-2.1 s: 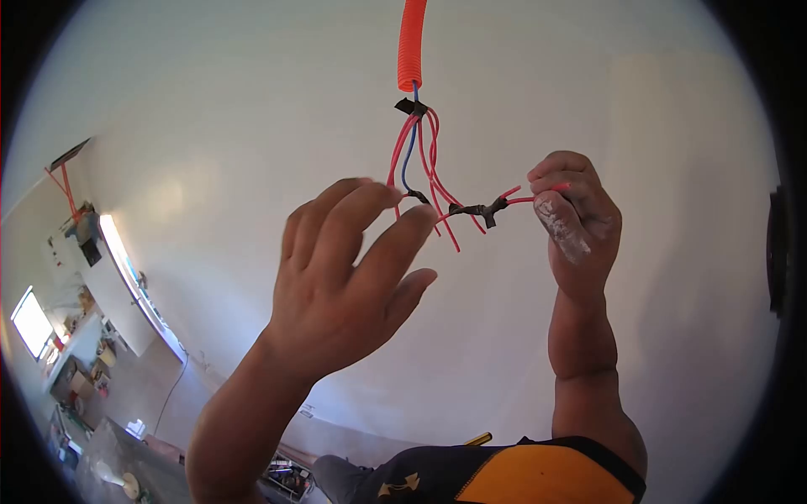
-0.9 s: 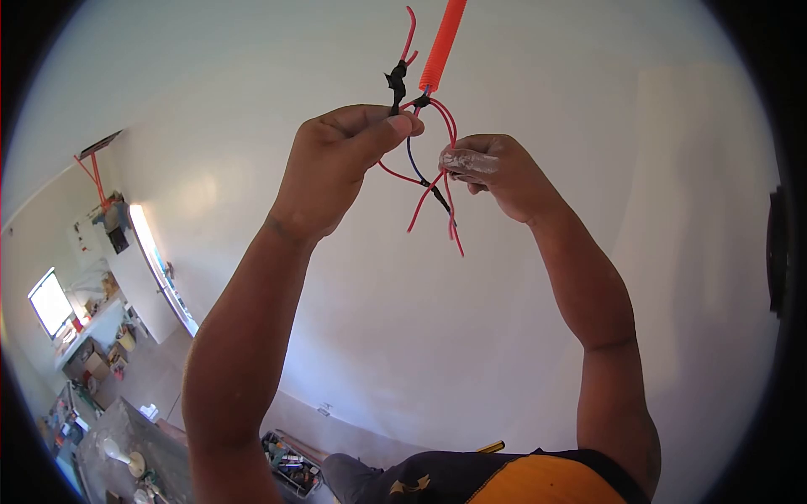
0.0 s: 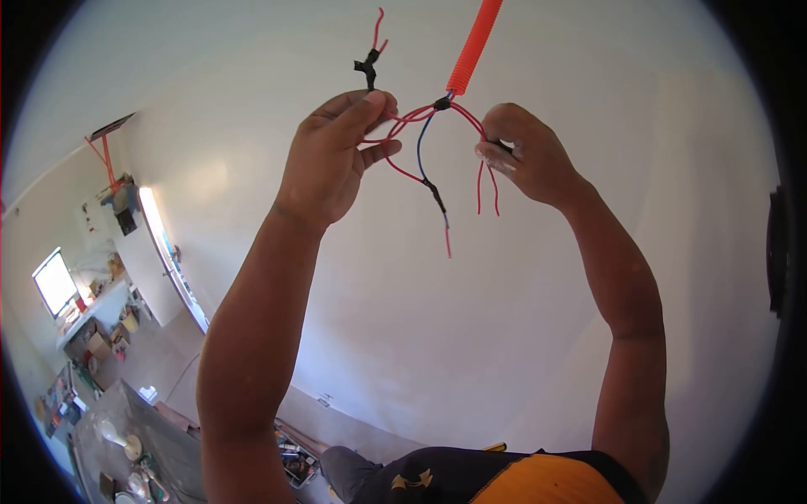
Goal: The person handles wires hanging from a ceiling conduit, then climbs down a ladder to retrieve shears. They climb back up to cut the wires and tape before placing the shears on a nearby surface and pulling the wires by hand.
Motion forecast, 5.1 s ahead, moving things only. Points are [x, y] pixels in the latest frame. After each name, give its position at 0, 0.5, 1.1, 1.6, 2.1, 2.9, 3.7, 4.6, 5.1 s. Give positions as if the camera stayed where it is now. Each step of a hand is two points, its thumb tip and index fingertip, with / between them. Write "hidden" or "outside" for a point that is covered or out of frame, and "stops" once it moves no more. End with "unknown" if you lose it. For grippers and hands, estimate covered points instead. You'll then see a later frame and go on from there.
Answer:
bundle of red and blue wires with black tape: [426, 141] [443, 129] [445, 127] [447, 118] [455, 148] hidden hidden hidden [469, 140]
cream-handled shears: hidden hidden hidden hidden hidden [134, 466] [134, 466] [131, 453] [183, 349]
left hand: [365, 93]/[386, 98] [411, 96]/[422, 108] [405, 99]/[416, 109] [410, 110]/[412, 112] [453, 193]/[435, 177] [332, 316]/[331, 308] [160, 481]/[146, 483] [140, 464]/[144, 471] [184, 373]/[188, 370]
right hand: [480, 150]/[493, 147] [484, 145]/[499, 140] [493, 150]/[491, 164] [470, 183]/[465, 192] [467, 197]/[461, 203] [477, 302]/[473, 306] [546, 395]/[547, 392] [512, 403]/[512, 403] [430, 379]/[431, 376]

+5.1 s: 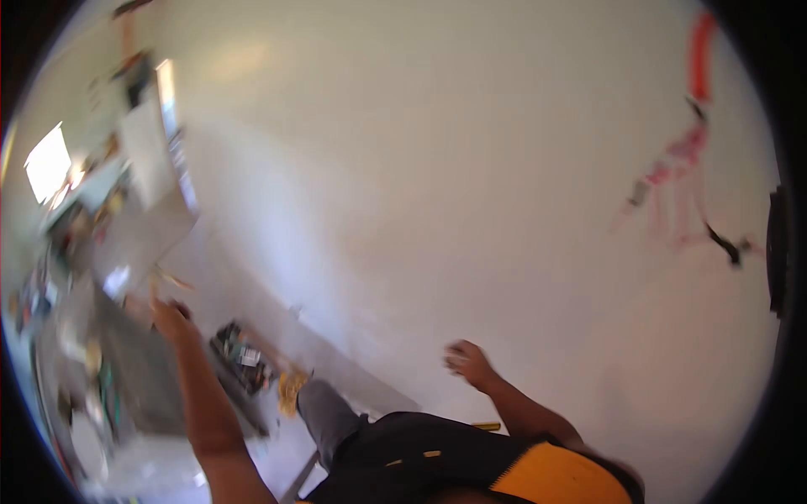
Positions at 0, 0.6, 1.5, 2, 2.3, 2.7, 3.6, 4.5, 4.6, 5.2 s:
bundle of red and blue wires with black tape: [681, 176] [681, 176] [681, 176] [671, 180] [668, 171] [663, 167] [656, 182] [646, 193] [644, 192] [634, 170]
cream-handled shears: [164, 283] [419, 315] [542, 286] [590, 253] [592, 228] [595, 225] [592, 232] [595, 223] [598, 223] [589, 217]
left hand: [162, 297]/[167, 293] [381, 310]/[399, 304] [632, 198]/[612, 135] [650, 171]/[639, 173] [650, 162]/[631, 169] [647, 159]/[628, 166] [635, 167]/[622, 171] [625, 175]/[615, 175] [620, 173]/[614, 172] [614, 159]/[604, 160]
right hand: [446, 359]/[447, 355] [407, 336]/[413, 315] [506, 303]/[525, 277] [562, 267]/[574, 230] [566, 238]/[600, 207] [572, 232]/[618, 203] [574, 257]/[586, 202] [572, 245]/[570, 212] [576, 243]/[577, 215] [565, 239]/[565, 213]

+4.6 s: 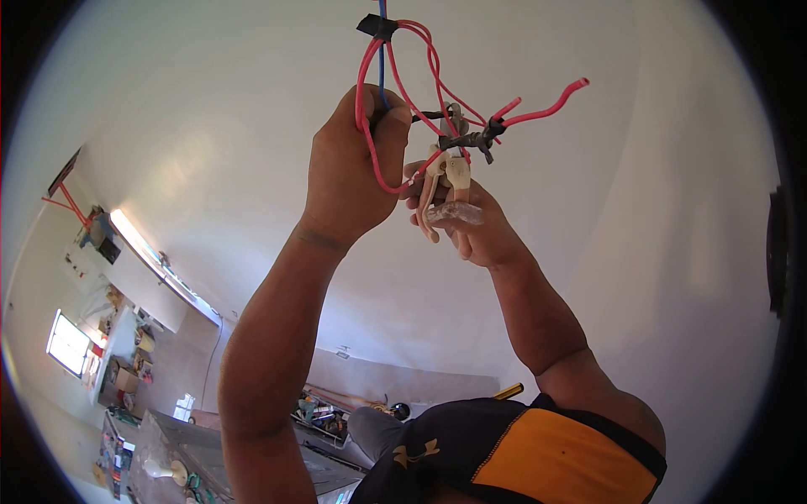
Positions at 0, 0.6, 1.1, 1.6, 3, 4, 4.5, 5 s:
bundle of red and blue wires with black tape: [429, 113] [411, 99] [399, 98] [385, 92] [377, 95] [395, 103] stops
cream-handled shears: [450, 166] [445, 165] [440, 169] [433, 169] [422, 162] [440, 144] [446, 135] [449, 136]
left hand: [398, 116]/[396, 120] [386, 108]/[390, 112] [378, 100]/[378, 110] [366, 99]/[368, 116] [361, 106]/[363, 110] [369, 110]/[370, 123] [372, 109]/[370, 116] [372, 109]/[363, 119]
right hand: [427, 207]/[417, 177] [424, 205]/[411, 181] [420, 207]/[409, 189] [419, 213]/[402, 192] [405, 206]/[395, 188] [421, 149]/[421, 116] [431, 133]/[437, 108] [434, 144]/[436, 120]

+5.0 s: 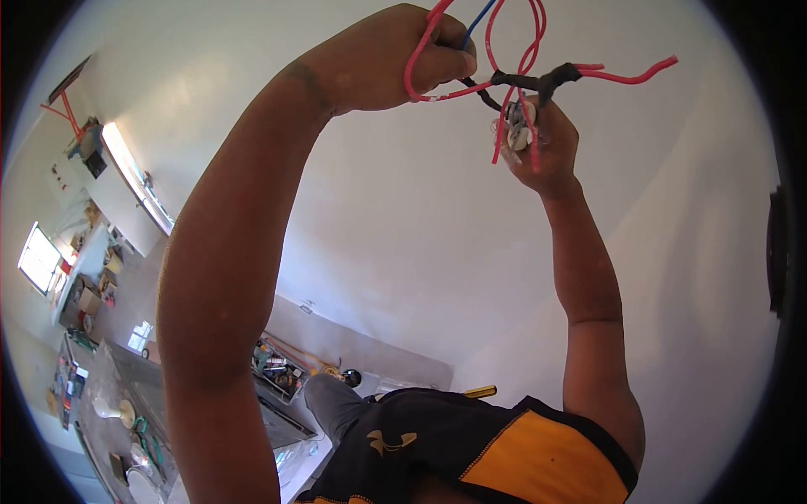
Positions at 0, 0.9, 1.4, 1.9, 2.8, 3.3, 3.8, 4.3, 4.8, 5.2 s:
bundle of red and blue wires with black tape: [497, 69] [482, 71] [490, 87] [498, 102] [469, 71] [467, 77] [480, 93] [477, 76] [421, 44] [433, 54]
cream-handled shears: [518, 126] [509, 130] [489, 164] [485, 163] [490, 122] [483, 138] [470, 161] [465, 147] [447, 187] [453, 238]
left hand: [470, 67]/[448, 75] [457, 62]/[442, 72] [459, 67]/[436, 74] [458, 70]/[438, 73] [447, 51]/[434, 68] [438, 57]/[423, 73] [435, 52]/[417, 61] [435, 44]/[422, 53] [388, 16]/[373, 38] [400, 37]/[379, 56]
right hand: [498, 129]/[513, 106] [498, 138]/[507, 104] [463, 193]/[472, 180] [465, 201]/[467, 192] [469, 128]/[495, 98] [459, 156]/[477, 128] [446, 192]/[457, 189] [474, 165]/[433, 162] [435, 220]/[421, 201] [448, 273]/[434, 228]

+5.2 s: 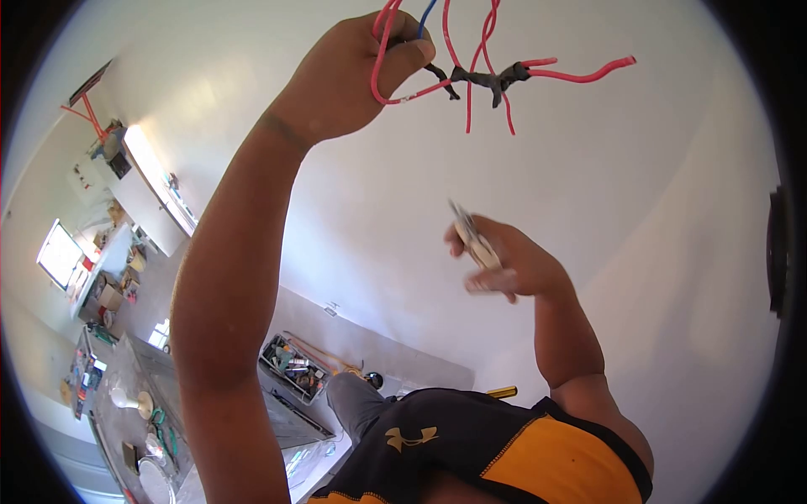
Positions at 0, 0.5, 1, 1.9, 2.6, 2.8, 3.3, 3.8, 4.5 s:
bundle of red and blue wires with black tape: [456, 66] [479, 52] [477, 33] [513, 15] outside outside outside outside outside
cream-handled shears: [478, 244] [588, 41] [567, 6] [550, 14] outside outside outside outside [538, 54]
left hand: [425, 49]/[405, 67] [447, 60]/[435, 74] [403, 23]/[384, 33] [471, 43]/[496, 17] outside outside outside outside outside
right hand: [473, 278]/[460, 234] [612, 79]/[541, 61] [566, 47]/[538, 23] [556, 59]/[513, 19] [578, 18]/outside [572, 16]/outside [564, 5]/outside [554, 32]/[544, 15] [543, 92]/[539, 93]

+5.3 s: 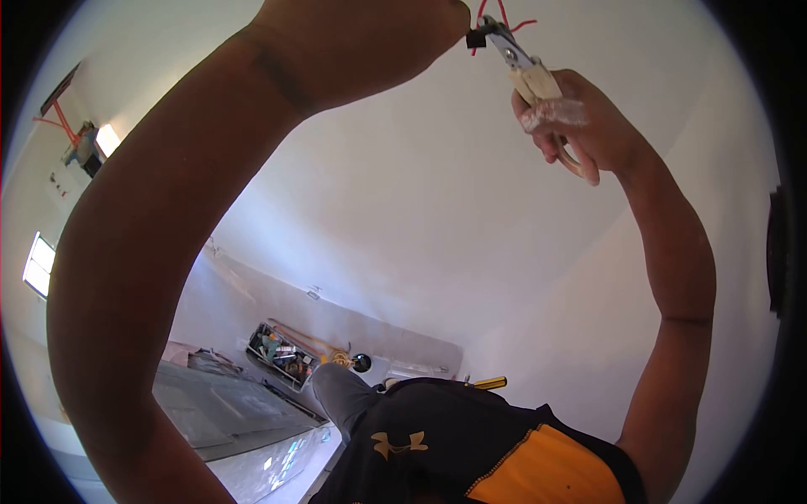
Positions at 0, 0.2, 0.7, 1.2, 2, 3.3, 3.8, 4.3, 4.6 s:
bundle of red and blue wires with black tape: [485, 30] [499, 32] [499, 30] [499, 16] outside outside outside outside outside
cream-handled shears: [535, 86] [539, 90] [531, 101] [548, 85] [563, 69] [557, 82] [566, 110] [539, 91] [535, 96]
left hand: [423, 15]/[410, 12] [433, 20]/[417, 18] [433, 24]/[413, 22] [433, 15]/[418, 11] [459, 22]/[464, 12] outside [467, 28]/[464, 26] [429, 24]/[443, 18] [422, 34]/[436, 28]
right hand: [526, 120]/[527, 126] [529, 121]/[517, 125] [511, 119]/[517, 138] [527, 117]/[531, 110] [546, 114]/[560, 66] [532, 139]/[531, 91] [561, 143]/[528, 148] [545, 117]/[500, 141] [533, 135]/[536, 159]

